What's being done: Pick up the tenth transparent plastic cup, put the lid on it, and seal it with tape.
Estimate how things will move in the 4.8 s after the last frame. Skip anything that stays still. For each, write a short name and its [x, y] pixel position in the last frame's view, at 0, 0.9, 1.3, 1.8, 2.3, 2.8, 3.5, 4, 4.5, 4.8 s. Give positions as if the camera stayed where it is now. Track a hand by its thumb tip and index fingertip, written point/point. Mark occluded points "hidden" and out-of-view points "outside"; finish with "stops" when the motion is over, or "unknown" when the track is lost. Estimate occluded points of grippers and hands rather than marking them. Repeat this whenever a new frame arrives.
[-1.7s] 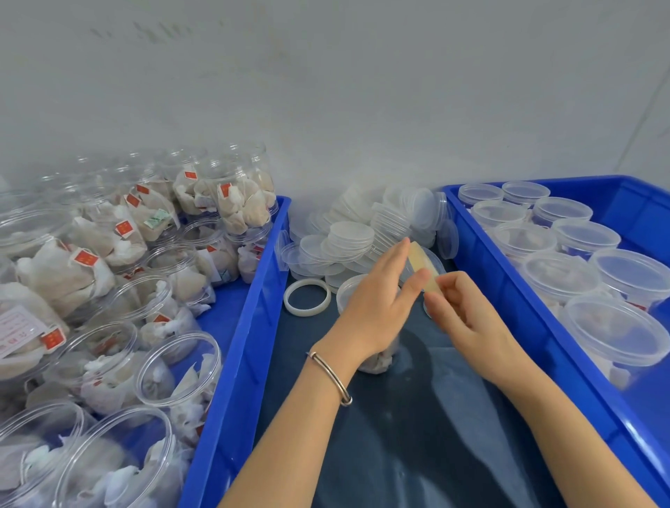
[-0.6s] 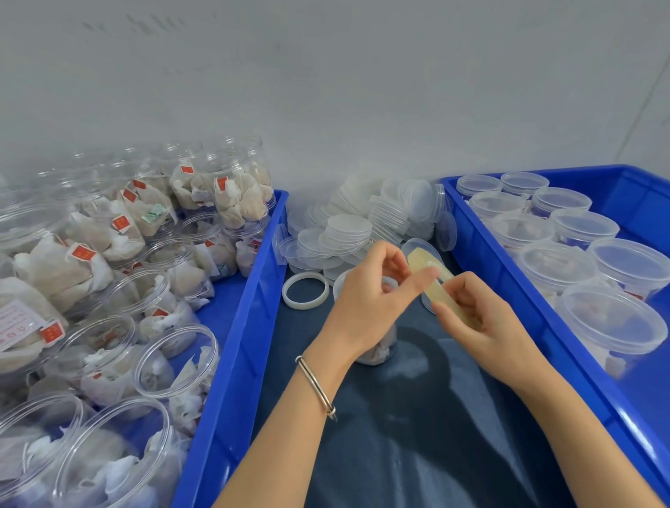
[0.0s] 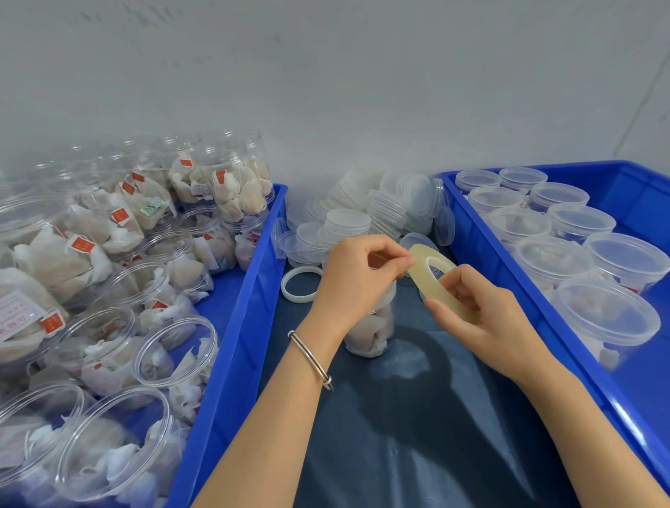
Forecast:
roll of clear yellowish tape: [445, 283] [457, 300] [453, 292] [443, 290] [434, 297] [431, 297] [429, 295] [431, 299] [453, 258] [425, 240]
lidded clear plastic cup of sachets: [368, 318] [368, 318] [368, 318] [368, 318] [361, 317] [362, 317] [365, 314] [362, 304] [359, 298] [360, 298]
left hand: [407, 260]/[410, 258] [347, 328]/[350, 326] [343, 319]/[341, 311] [340, 312]/[337, 303] [340, 309]/[341, 307] [342, 305]/[337, 274] [399, 310]/[354, 280] [387, 303]/[350, 275] [383, 304]/[350, 273] [382, 306]/[350, 275]
right hand: [427, 303]/[440, 298] [406, 317]/[396, 273] [399, 309]/[393, 273] [400, 307]/[382, 267] [391, 301]/[388, 271] [389, 300]/[387, 274] [385, 300]/[386, 274] [400, 299]/[413, 284] [434, 271]/[457, 287] [405, 253]/[425, 263]

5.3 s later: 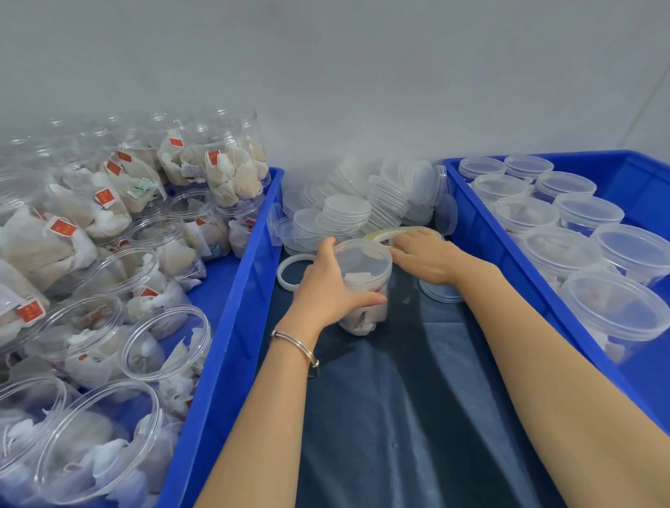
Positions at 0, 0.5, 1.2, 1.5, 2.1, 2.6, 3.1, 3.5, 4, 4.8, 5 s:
roll of clear yellowish tape: [403, 239] [409, 241] [407, 236] [405, 249] [446, 249] [436, 235] [411, 227] [400, 247] [414, 246] [411, 236] [410, 236]
left hand: [384, 301]/[340, 242] [399, 297]/[369, 245] [387, 304]/[400, 274] [392, 274]/[374, 233] [388, 291]/[343, 238] [399, 268]/[347, 236] [392, 279]/[359, 239] [365, 291]/[377, 258] [402, 273]/[390, 261] [391, 261]/[383, 252] [390, 263]/[383, 250]
right hand: [388, 247]/[405, 263] [395, 267]/[412, 265] [404, 262]/[425, 260] [398, 270]/[418, 273] [438, 270]/[467, 273] [418, 257]/[450, 256] [395, 253]/[418, 247] [400, 270]/[417, 272] [400, 266]/[419, 270] [395, 257]/[416, 259] [394, 257]/[417, 260]

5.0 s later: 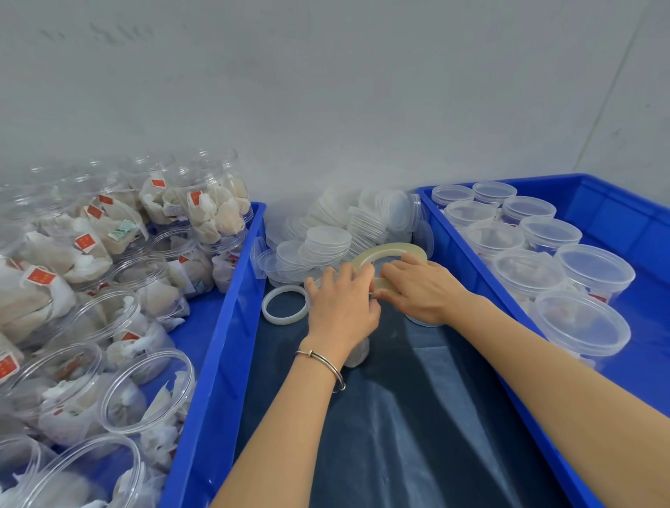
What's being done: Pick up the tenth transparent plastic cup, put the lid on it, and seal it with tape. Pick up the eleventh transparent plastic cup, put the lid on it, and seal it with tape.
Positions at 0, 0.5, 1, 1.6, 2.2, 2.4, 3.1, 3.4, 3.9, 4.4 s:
roll of clear yellowish tape: [388, 265] [391, 266] [412, 272] [397, 321] [409, 317] stops
lidded clear plastic cup of sachets: [343, 322] [345, 321] [344, 318] [339, 329] [586, 191] outside [634, 327] hidden hidden hidden
left hand: [371, 293]/[364, 281] [367, 289]/[364, 280] [368, 283]/[368, 283] [365, 291]/[358, 288] [567, 224]/[551, 169] [613, 325]/[541, 255] [574, 338]/[526, 268] [347, 258]/[343, 240] [191, 242]/[162, 193] [226, 191]/[210, 198]
right hand: [375, 287]/[397, 288] [375, 287]/[397, 289] [380, 288]/[402, 295] [369, 353]/[380, 326] [536, 227]/[612, 173] [627, 258]/outside [604, 265]/outside [335, 233]/[336, 232] [213, 257]/[207, 234] [237, 232]/[260, 191]

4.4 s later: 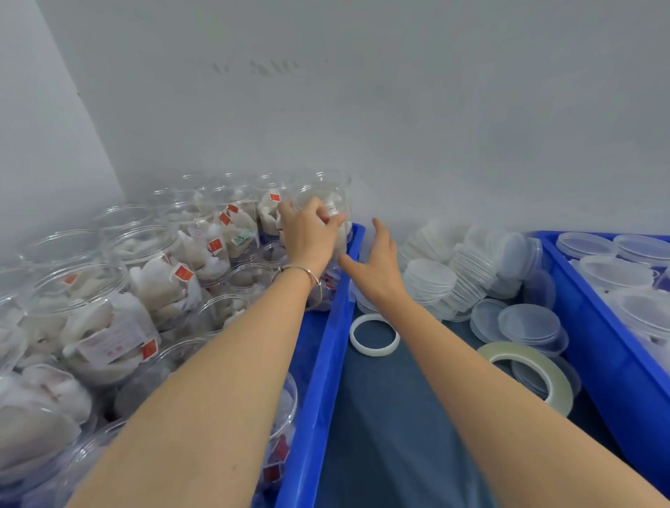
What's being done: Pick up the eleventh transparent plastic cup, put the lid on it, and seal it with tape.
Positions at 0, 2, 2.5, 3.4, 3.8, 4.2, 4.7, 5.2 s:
clear plastic cup of red-tagged sachets: [321, 222] [443, 386] [446, 387] [463, 397] [468, 400] [461, 394] stops
round translucent plastic lid: hidden [444, 346] [447, 349] [471, 364] [472, 369] [464, 358] [470, 365] [464, 362]
left hand: [343, 216]/[327, 220] [456, 373]/[456, 351] [457, 384]/[447, 336] [487, 412]/[454, 346] [495, 418]/[464, 351] [492, 412]/[451, 345] [469, 412]/[456, 348] [471, 391]/[453, 354]
right hand: [346, 256]/[373, 219] [416, 357]/[410, 325] [425, 371]/[426, 358] [461, 397]/[433, 335] [477, 399]/[437, 352] [431, 368]/[469, 344] [504, 396]/[418, 336] [437, 387]/[415, 342]

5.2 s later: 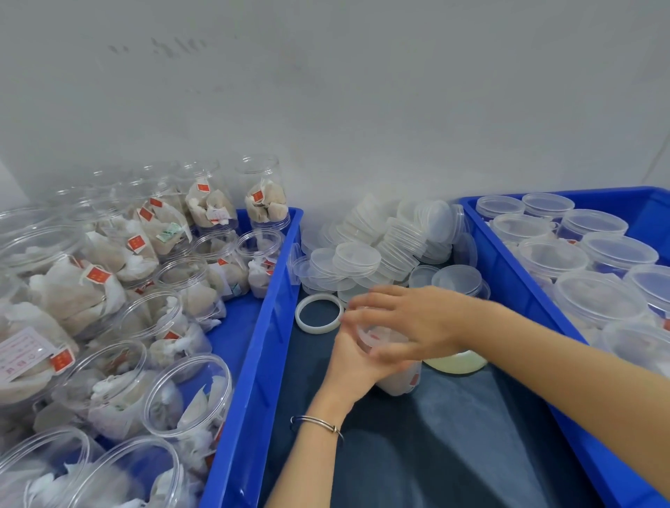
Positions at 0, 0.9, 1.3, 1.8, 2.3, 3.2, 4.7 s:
roll of clear yellowish tape: [452, 344] [451, 335] [448, 306] [433, 288] [428, 295] [435, 289] [437, 281]
clear plastic cup of red-tagged sachets: [392, 354] [383, 342] [387, 348] stops
left hand: [403, 349]/[386, 318] [406, 340]/[342, 290] [437, 284]/[418, 248] [420, 289]/[418, 260] [410, 279]/[414, 283] [417, 287]/[413, 275] [443, 291]/[430, 268]
right hand: [366, 349]/[347, 312] [436, 370]/[438, 352] [446, 288]/[433, 295] [431, 290]/[424, 298] [432, 308]/[422, 299] [432, 302]/[426, 292] [436, 292]/[430, 284]

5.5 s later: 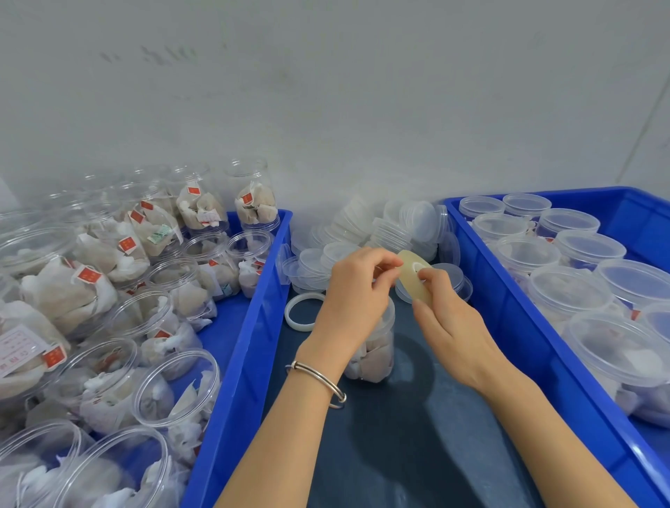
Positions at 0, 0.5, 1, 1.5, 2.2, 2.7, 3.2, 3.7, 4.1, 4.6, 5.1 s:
roll of clear yellowish tape: [417, 278] [437, 262] [437, 305] [454, 317] [444, 306] [442, 306] [445, 322] [455, 283] [402, 284] [411, 294] [422, 292]
clear plastic cup of red-tagged sachets: [367, 339] [367, 339] [367, 339] [367, 339] [363, 334] [364, 334] [356, 329] [344, 333] [358, 341] [353, 338] [349, 332]
round translucent plastic lid: [364, 311] [364, 311] [364, 311] [364, 311] [361, 308] [361, 308] [354, 303] [341, 307] [356, 316] [350, 311] [346, 304]
left hand: [395, 264]/[401, 261] [375, 243]/[387, 248] [363, 308]/[362, 313] [345, 353]/[343, 358] [342, 340]/[340, 343] [329, 329]/[338, 304] [383, 340]/[344, 302] [368, 352]/[334, 308] [374, 367]/[350, 314] [362, 337]/[340, 289] [389, 322]/[343, 299]
right hand: [416, 300]/[410, 276] [423, 273]/[424, 227] [428, 317]/[395, 290] [407, 344]/[395, 306] [393, 329]/[377, 297] [397, 328]/[376, 298] [421, 326]/[426, 324] [431, 296]/[447, 300] [383, 296]/[401, 299] [396, 312]/[408, 320] [399, 317]/[421, 319]

